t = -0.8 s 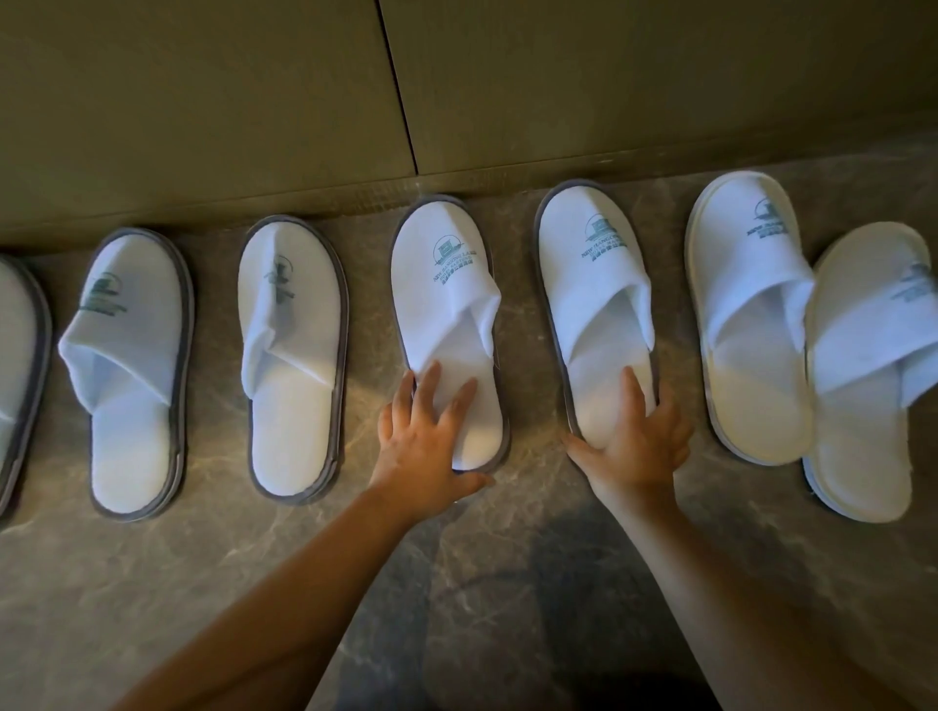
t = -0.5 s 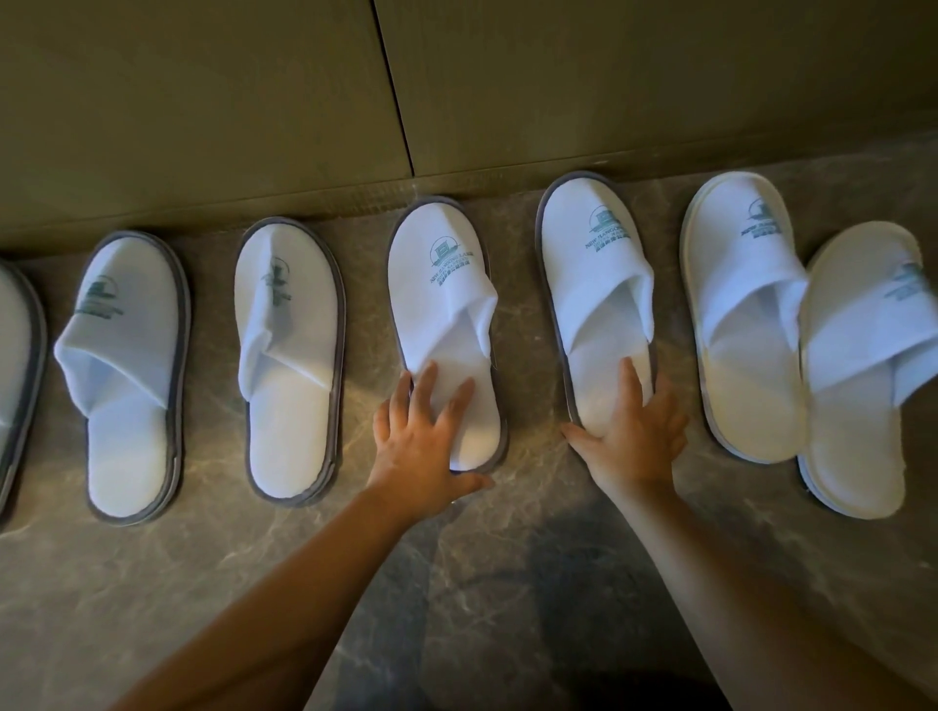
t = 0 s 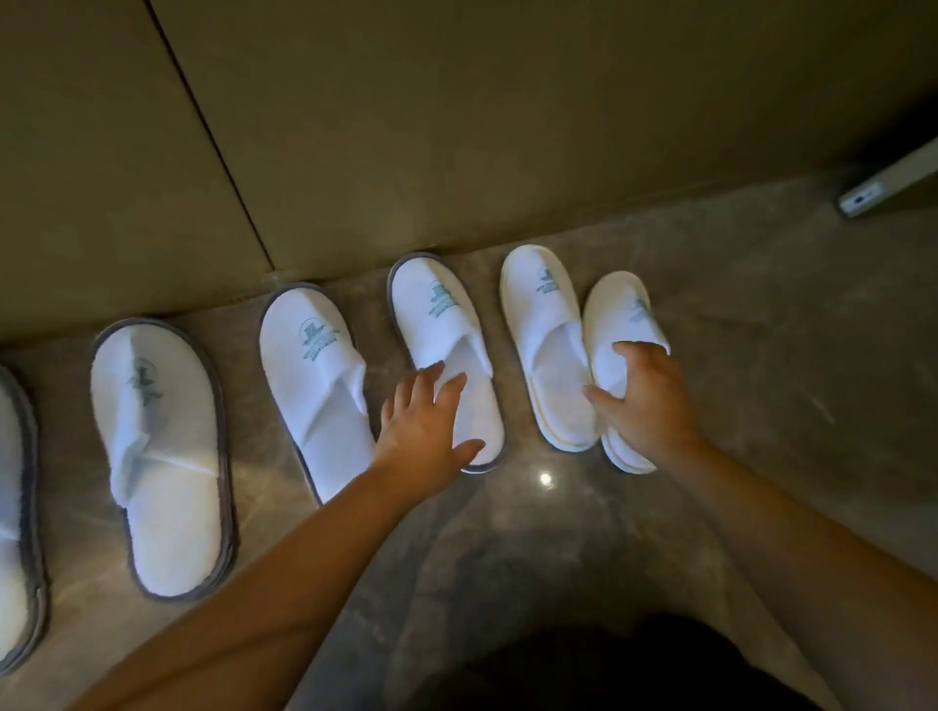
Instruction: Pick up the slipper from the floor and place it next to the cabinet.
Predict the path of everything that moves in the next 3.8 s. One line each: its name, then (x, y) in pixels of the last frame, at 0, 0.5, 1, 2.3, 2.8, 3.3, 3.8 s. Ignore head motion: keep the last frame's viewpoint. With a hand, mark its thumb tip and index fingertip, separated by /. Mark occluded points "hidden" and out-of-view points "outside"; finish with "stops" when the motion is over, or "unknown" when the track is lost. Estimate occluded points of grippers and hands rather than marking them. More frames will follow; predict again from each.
white slipper with cream trim: (548, 346) (561, 346) (570, 335) (556, 333) (569, 323) stops
white slipper with cream trim: (624, 364) (629, 371) (679, 354) (622, 306) (634, 307) (638, 309) (645, 294)
left hand: (484, 433)/(462, 363) (573, 397)/(527, 342) (602, 378)/(537, 327) (549, 341)/(513, 335) (600, 425)/(597, 353) (603, 420)/(586, 355) (612, 416)/(588, 354)
right hand: (582, 389)/(610, 347) (630, 349)/(645, 337) (678, 328)/(678, 321) (622, 381)/(641, 325) (630, 384)/(652, 329) (634, 384)/(656, 330) (638, 366)/(662, 314)

